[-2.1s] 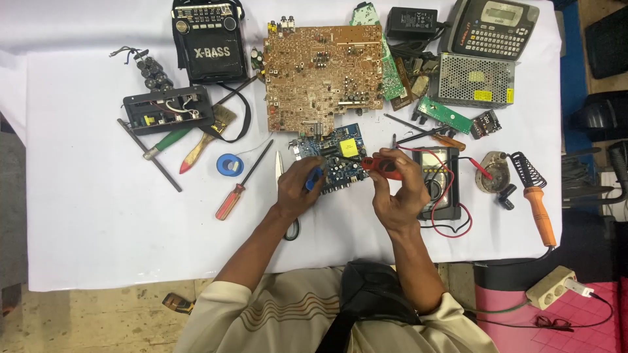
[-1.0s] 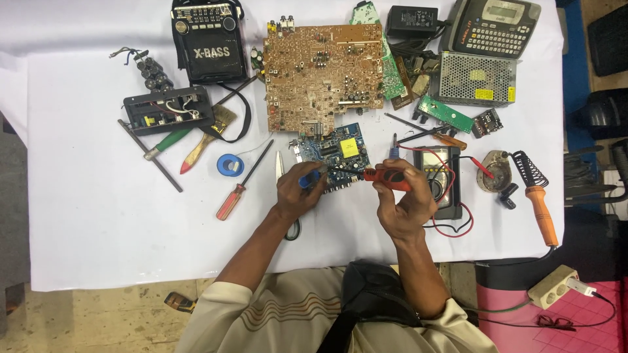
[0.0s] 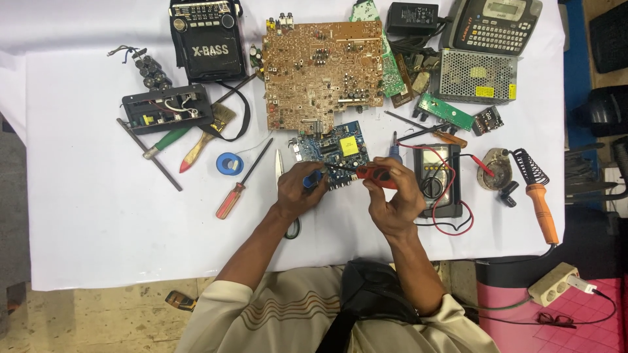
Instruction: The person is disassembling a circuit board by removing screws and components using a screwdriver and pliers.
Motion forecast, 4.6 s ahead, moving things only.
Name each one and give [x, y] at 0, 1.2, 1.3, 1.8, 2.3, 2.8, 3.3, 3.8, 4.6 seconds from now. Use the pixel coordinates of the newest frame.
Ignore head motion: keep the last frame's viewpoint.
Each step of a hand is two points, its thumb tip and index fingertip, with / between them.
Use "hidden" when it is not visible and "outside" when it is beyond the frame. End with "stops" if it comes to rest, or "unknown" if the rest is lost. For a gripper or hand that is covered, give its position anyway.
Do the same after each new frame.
red and black handled screwdriver: [367, 172] [370, 171] [371, 171] [361, 169] [369, 167] [372, 157] [373, 156] [375, 155] [398, 162]
blue and silver desoldering pump: [313, 178] [305, 179] [300, 178] [302, 171] [307, 171] [297, 164] [304, 168] stops
left hand: [329, 172]/[324, 166] [322, 170]/[316, 164] [317, 169]/[311, 164] [314, 164]/[309, 158] [320, 164]/[314, 155] [312, 159]/[307, 149] [318, 162]/[313, 150] stops
right hand: [367, 180]/[393, 169] [374, 176]/[401, 163] [373, 176]/[403, 163] [360, 172]/[386, 158] [368, 172]/[395, 159] [369, 162]/[393, 154] [374, 163]/[399, 154] [372, 163]/[395, 156] [403, 169]/[434, 156]

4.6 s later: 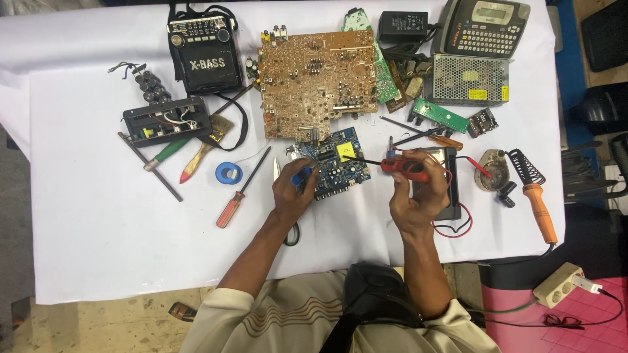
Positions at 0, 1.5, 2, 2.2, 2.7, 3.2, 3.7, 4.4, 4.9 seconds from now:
right hand: [397, 172]/[426, 159] [398, 170]/[422, 151] [383, 164]/[409, 142] [385, 164]/[418, 138] [390, 163]/[415, 140] [387, 169]/[417, 137] [391, 168]/[410, 145] [384, 168]/[413, 144] [376, 170]/[416, 141]

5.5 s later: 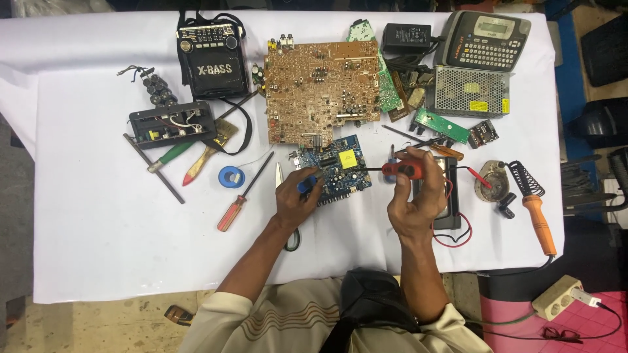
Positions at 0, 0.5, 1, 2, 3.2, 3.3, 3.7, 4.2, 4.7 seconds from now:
red and black handled screwdriver: [391, 170] [387, 168] [389, 170] [386, 172] [397, 173] [399, 173] [396, 172] [400, 170] [403, 180]
right hand: [402, 176]/[428, 151] [383, 174]/[421, 148] [391, 176]/[420, 153] [383, 177]/[414, 158] [409, 176]/[438, 154] [408, 176]/[435, 153] [406, 175]/[433, 151] [406, 175]/[429, 157] [408, 177]/[436, 148]

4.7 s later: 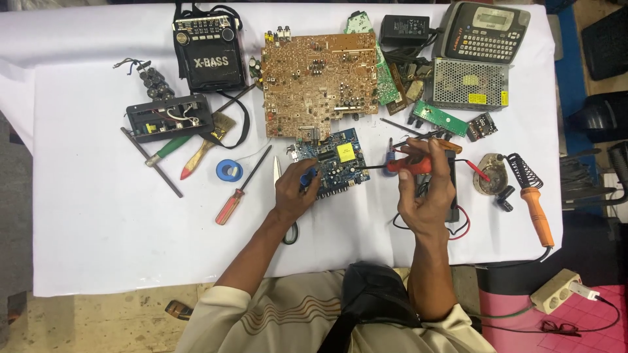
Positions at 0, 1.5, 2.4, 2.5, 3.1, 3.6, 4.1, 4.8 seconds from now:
red and black handled screwdriver: [396, 167] [358, 203] [398, 183] [389, 214] stops
blue and silver desoldering pump: [308, 177] [185, 284] [279, 208] [264, 231] stops
blue circuit board with yellow transformer: [329, 164] [329, 164] [329, 164] [329, 164] [329, 162] [334, 167] [354, 173] [360, 177]
left hand: [319, 171]/[315, 161] [257, 217]/[267, 211] [253, 208]/[263, 189] [266, 206]/[273, 189] [322, 191]/[311, 169] [318, 186]/[309, 167] [289, 144]/[298, 119] [294, 113]/[301, 102]
right hand: [404, 168]/[432, 139] [370, 212]/[372, 196] [368, 199]/[368, 186] [364, 197]/[364, 184] [336, 190]/[358, 154] [359, 174]/[365, 156] [385, 179]/[390, 156] [400, 189]/[404, 169]

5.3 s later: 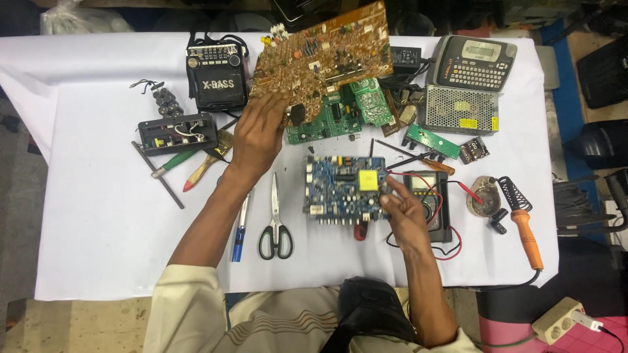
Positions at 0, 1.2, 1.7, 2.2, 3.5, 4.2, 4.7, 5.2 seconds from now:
blue and silver desoldering pump: [241, 226] [241, 226] [241, 226] [241, 226] [241, 226] [241, 226] [241, 226] [230, 201]
blue circuit board with yellow transformer: [345, 189] [305, 96] stops
large brown circuit board: [319, 61] [306, 174] [317, 189] [322, 186] stops
scissors with black and green handles: [276, 220] [276, 220] [276, 220] [276, 220] [276, 220] [276, 220] [266, 213] [256, 208]
left hand: [282, 111]/[288, 99] [274, 223]/[281, 213] [296, 223]/[300, 216] [307, 228]/[314, 219] [295, 244]/[293, 216] [279, 240]/[273, 212] [272, 238]/[265, 211] [263, 229]/[254, 205]
right hand: [381, 200]/[385, 176] [353, 101]/[344, 93] [365, 181]/[368, 168] [362, 189]/[383, 163] [345, 222]/[353, 188] [346, 217]/[356, 193] [350, 211]/[360, 200] [354, 210]/[364, 197]

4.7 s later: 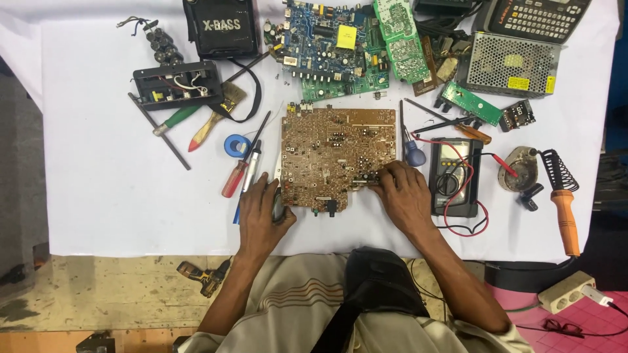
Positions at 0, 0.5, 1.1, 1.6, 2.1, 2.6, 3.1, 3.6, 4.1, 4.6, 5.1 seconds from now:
scissors with black and green handles: [278, 184] [263, 179] [276, 176] [286, 179] [291, 186] [315, 228] [328, 212] [334, 188] [302, 166] [283, 170] [291, 170]
left hand: [283, 208]/[277, 181] [275, 199]/[264, 174] [283, 201]/[272, 174] [288, 203]/[279, 180] [289, 209]/[273, 183] [310, 241]/[298, 195] [337, 212]/[268, 171] [332, 182]/[293, 152] [317, 174]/[281, 148] [307, 172]/[279, 145] [295, 180]/[285, 150]
right hand: [369, 183]/[381, 172] [373, 181]/[386, 168] [392, 188]/[381, 167] [406, 187]/[402, 164] [355, 182]/[356, 160] [324, 194]/[302, 190] [327, 187]/[321, 176] [351, 173]/[355, 160] [404, 202]/[418, 175] [400, 201]/[414, 176] [485, 144]/[488, 130]

